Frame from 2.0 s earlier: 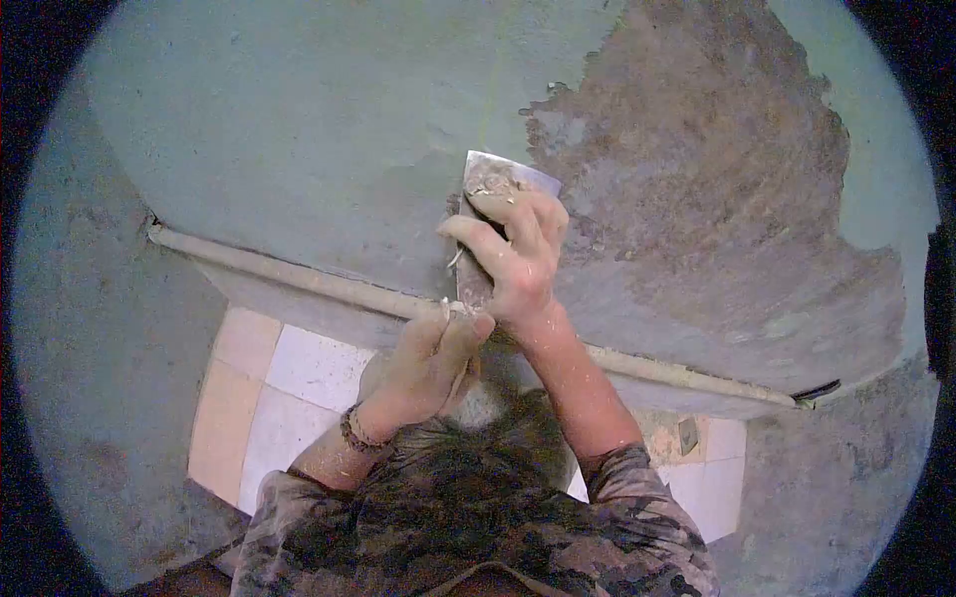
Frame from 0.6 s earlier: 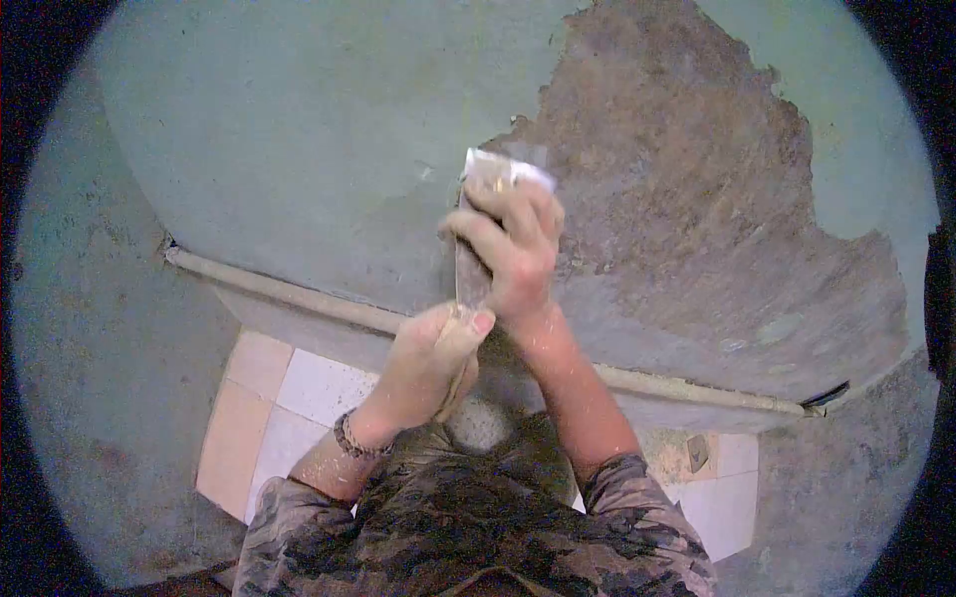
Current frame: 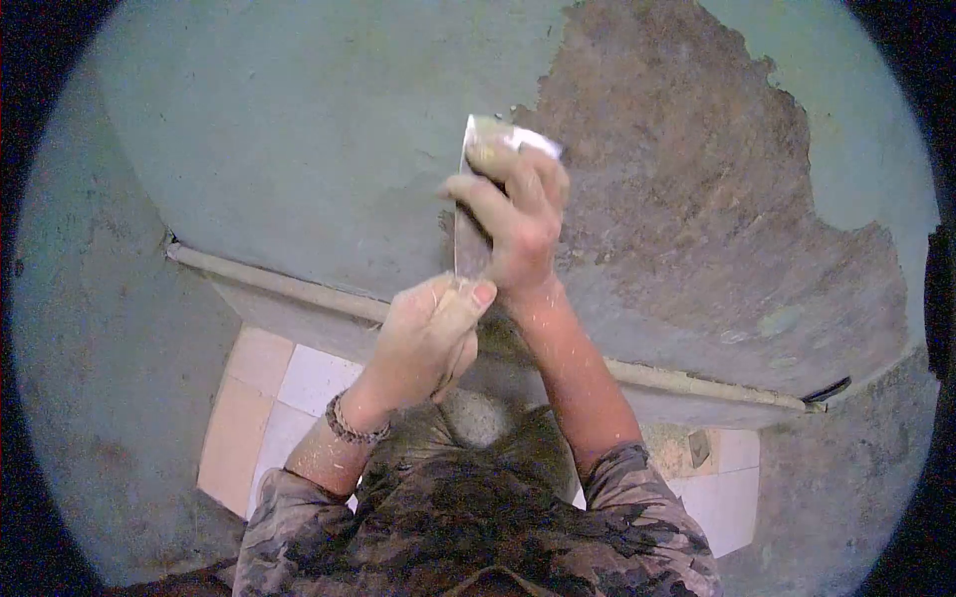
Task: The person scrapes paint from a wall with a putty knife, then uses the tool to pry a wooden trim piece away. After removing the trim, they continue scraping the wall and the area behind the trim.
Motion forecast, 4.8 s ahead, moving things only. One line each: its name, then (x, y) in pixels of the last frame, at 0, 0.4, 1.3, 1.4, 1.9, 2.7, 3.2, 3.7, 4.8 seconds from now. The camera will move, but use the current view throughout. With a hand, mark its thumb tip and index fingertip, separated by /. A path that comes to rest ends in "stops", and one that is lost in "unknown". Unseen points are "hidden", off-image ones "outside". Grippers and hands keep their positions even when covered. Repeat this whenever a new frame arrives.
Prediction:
putty knife with wooden handle: (472, 254) (470, 257) (507, 168) (501, 208) (514, 136) (573, 93) (608, 99) (467, 389) (547, 419)
left hand: (478, 291)/(463, 334) (482, 288)/(467, 329) (522, 228)/(496, 288) (519, 242)/(498, 300) (542, 182)/(513, 267) (630, 111)/(583, 222) (671, 147)/(615, 253) (456, 429)/(431, 447) (515, 421)/(514, 445)
right hand: (451, 225)/(455, 202) (452, 214)/(458, 194) (478, 134)/(489, 104) (478, 159)/(485, 128) (488, 95)/(490, 68) (540, 37)/(536, 14) (574, 46)/(567, 24) (565, 365)/(550, 339) (558, 405)/(555, 380)

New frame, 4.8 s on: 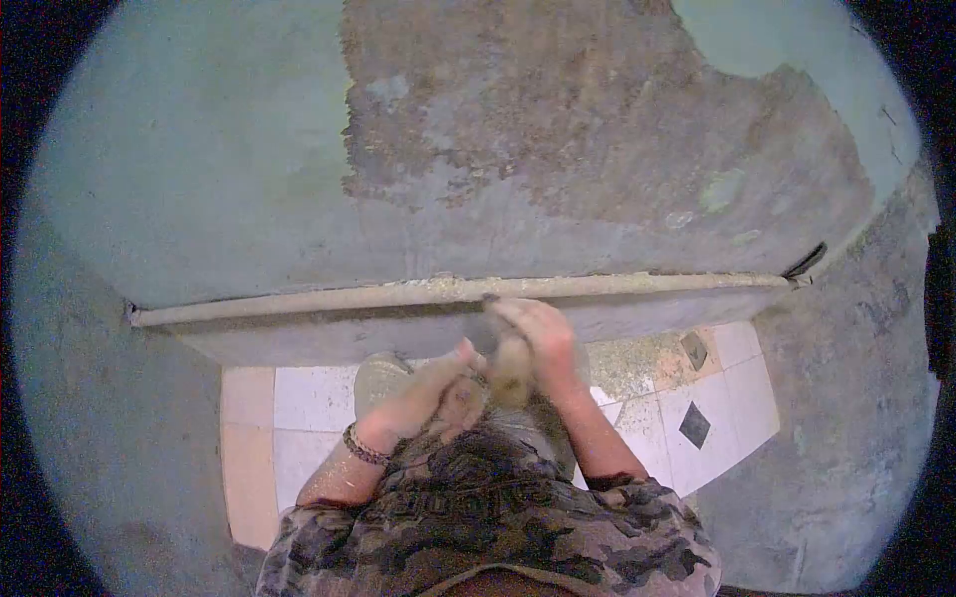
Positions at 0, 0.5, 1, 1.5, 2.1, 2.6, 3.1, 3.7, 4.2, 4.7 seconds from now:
putty knife with wooden handle: (508, 346) (536, 216) (508, 159) (505, 152) (314, 307) (284, 315) (321, 292) (295, 288) (293, 288) (402, 344)
left hand: (467, 351)/(476, 377) (360, 358)/(367, 373) (312, 384)/(314, 395) (311, 376)/(311, 383) (267, 437)/(253, 435) (266, 442)/(248, 436) (283, 442)/(263, 434) (269, 416)/(252, 406) (264, 423)/(253, 420) (310, 198)/(286, 156)
right hand: (514, 329)/(502, 304) (508, 208)/(511, 217) (429, 162)/(440, 184) (445, 173)/(455, 177) (310, 321)/(314, 306) (281, 324)/(288, 288) (302, 316)/(310, 304) (281, 310)/(301, 304) (283, 314)/(302, 307) (370, 352)/(379, 351)

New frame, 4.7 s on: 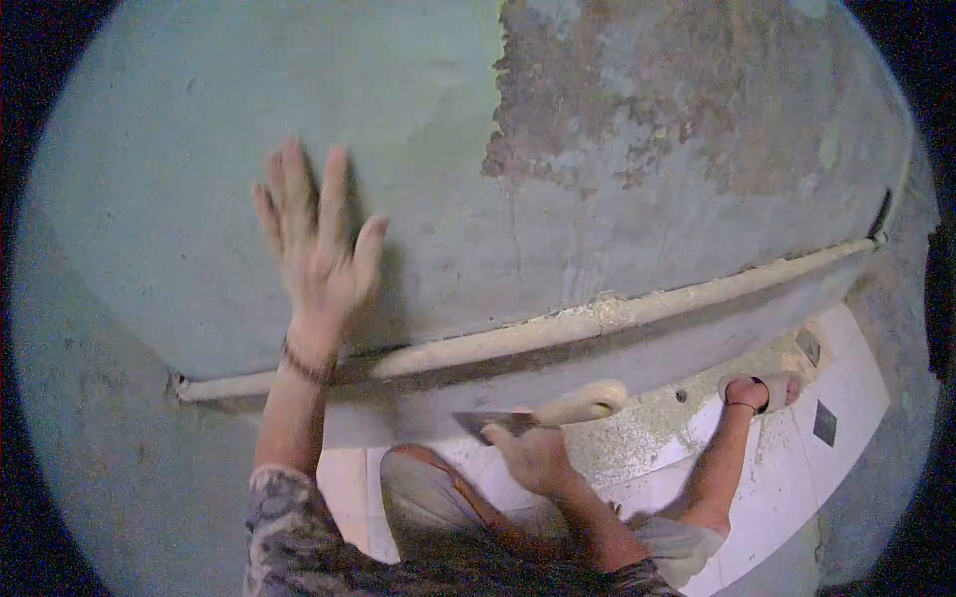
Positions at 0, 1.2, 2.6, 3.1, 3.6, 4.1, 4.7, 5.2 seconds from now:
putty knife with wooden handle: (526, 419) (543, 430) (555, 306) (505, 320) (493, 337) (461, 327) (465, 326) (476, 331)
left hand: (378, 227)/(337, 163) (507, 363)/(535, 350) (619, 375)/(563, 315) (555, 389)/(507, 320) (541, 399)/(481, 331) (554, 402)/(486, 331) (525, 429)/(495, 324) (528, 450)/(492, 338)
right hand: (484, 437)/(494, 433) (565, 467)/(564, 438) (612, 319)/(620, 294) (554, 340)/(568, 311) (536, 362)/(548, 331) (498, 342)/(500, 308) (461, 355)/(458, 317) (481, 369)/(466, 330)

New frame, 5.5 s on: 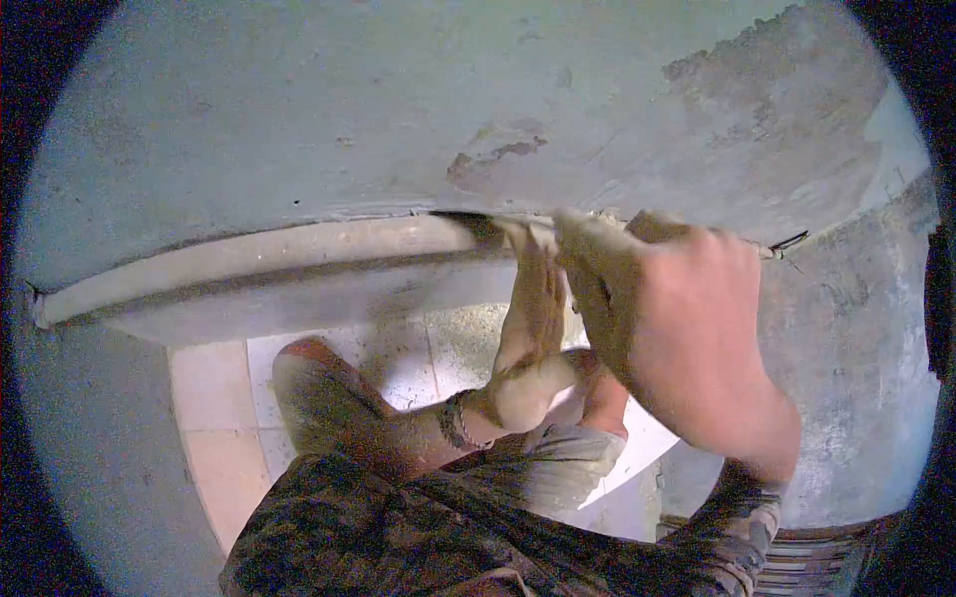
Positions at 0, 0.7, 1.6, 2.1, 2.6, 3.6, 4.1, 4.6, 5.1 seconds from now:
putty knife with wooden handle: (538, 222) (521, 230) (563, 235) (561, 239) (555, 246) (533, 224) (542, 246) (553, 263) (654, 207)
left hand: (644, 384)/(543, 205) (579, 371)/(523, 226) (582, 382)/(538, 213) (589, 354)/(523, 211) unknown
right hand: (614, 284)/(600, 245) (604, 280)/(598, 242) (623, 291)/(622, 257) (615, 288)/(615, 248) (612, 294)/(620, 253) (533, 302)/(503, 297) (540, 327)/(514, 277) (585, 309)/(543, 261) (668, 267)/(627, 215)

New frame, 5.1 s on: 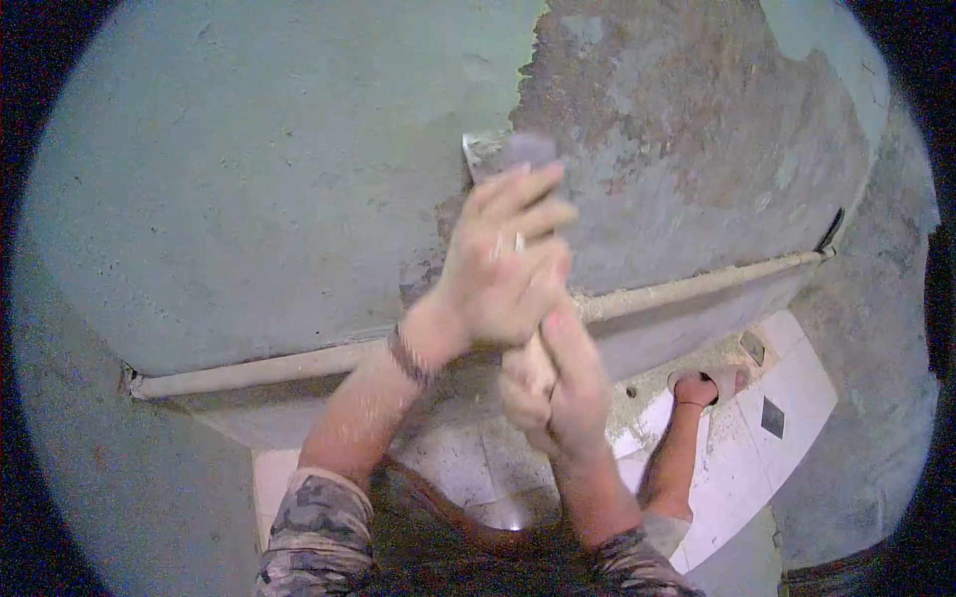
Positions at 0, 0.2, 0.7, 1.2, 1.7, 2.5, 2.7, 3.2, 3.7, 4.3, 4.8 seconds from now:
putty knife with wooden handle: (526, 276) (520, 331) (535, 307) (578, 225) (592, 204) (611, 213) (634, 142) (618, 219) (627, 99) (625, 207) (646, 88)
left hand: (554, 281)/(546, 272) (549, 324)/(537, 320) (566, 291)/(553, 287) (613, 207)/(598, 206) (630, 174)/(616, 164) (646, 188)/(631, 179) (664, 116)/(645, 119) (649, 186)/(627, 178) (650, 85)/(627, 80) (657, 172)/(627, 166) (672, 69)/(648, 78)
right hand: (553, 323)/(524, 291) (542, 357)/(521, 338) (560, 334)/(533, 306) (610, 254)/(570, 234) (644, 222)/(598, 214) (661, 216)/(619, 228) (674, 151)/(635, 174) (666, 199)/(631, 227) (684, 84)/(655, 128) (657, 201)/(632, 240) (687, 92)/(680, 137)

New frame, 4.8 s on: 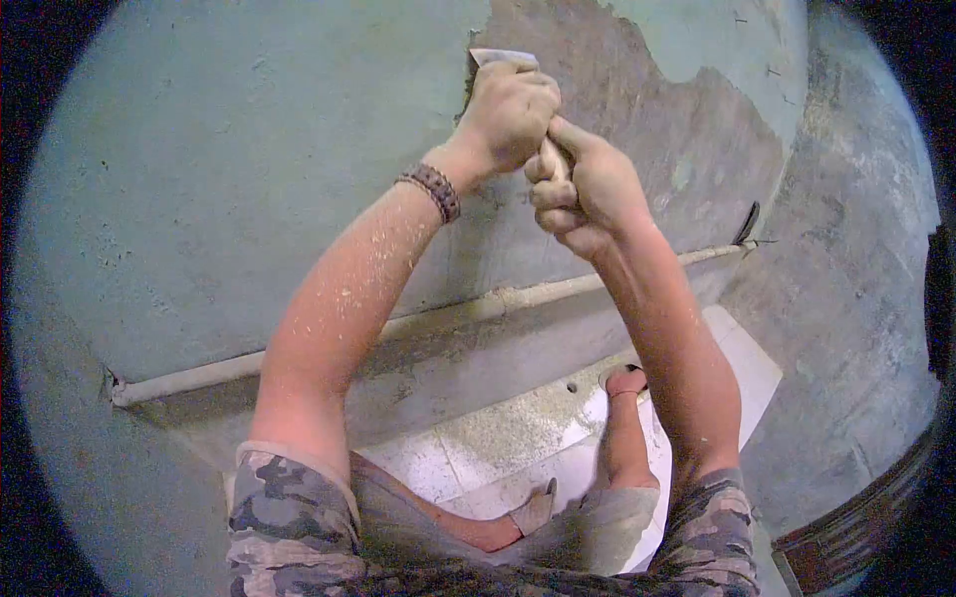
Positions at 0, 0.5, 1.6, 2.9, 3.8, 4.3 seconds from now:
putty knife with wooden handle: (535, 128) (547, 164) (537, 69) (533, 112) (492, 380) (513, 379)
left hand: (554, 114)/(541, 121) (560, 154)/(555, 149) (551, 56)/(547, 58) (549, 96)/(546, 88) (512, 44)/(531, 0) (466, 300)/(470, 258)
right hand: (552, 128)/(547, 152) (573, 155)/(564, 176) (555, 72)/(539, 82) (558, 108)/(539, 128) (505, 409)/(501, 394) (524, 409)/(511, 401)

